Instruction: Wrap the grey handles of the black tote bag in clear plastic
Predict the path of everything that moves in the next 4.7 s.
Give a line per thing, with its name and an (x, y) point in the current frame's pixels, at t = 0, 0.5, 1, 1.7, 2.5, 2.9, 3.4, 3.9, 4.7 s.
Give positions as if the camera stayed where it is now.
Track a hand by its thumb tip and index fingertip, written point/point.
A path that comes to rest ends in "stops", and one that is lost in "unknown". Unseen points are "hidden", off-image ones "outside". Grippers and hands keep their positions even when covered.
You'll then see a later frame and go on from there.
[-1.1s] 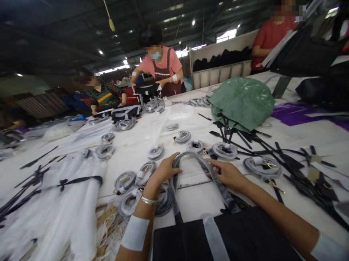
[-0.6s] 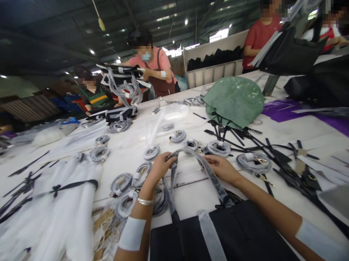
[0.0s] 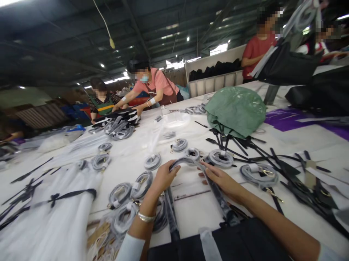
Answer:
black tote bag with grey handles: (215, 245) (224, 241) (230, 234) (222, 259) hidden hidden hidden hidden hidden
coiled grey shoulder strap: (221, 158) (221, 158) (221, 158) (220, 152) (217, 217) (227, 222) outside outside outside
left hand: (180, 166)/(180, 164) (191, 161)/(187, 167) (196, 151)/(192, 158) (195, 151)/(190, 161) (222, 213)/(204, 206) outside/(225, 224) outside/(236, 225) outside outside/(245, 255)
right hand: (204, 169)/(199, 162) (206, 168)/(202, 164) (214, 159)/(207, 165) (222, 162)/(219, 157) (228, 258)/(210, 241) outside/(212, 250) unknown

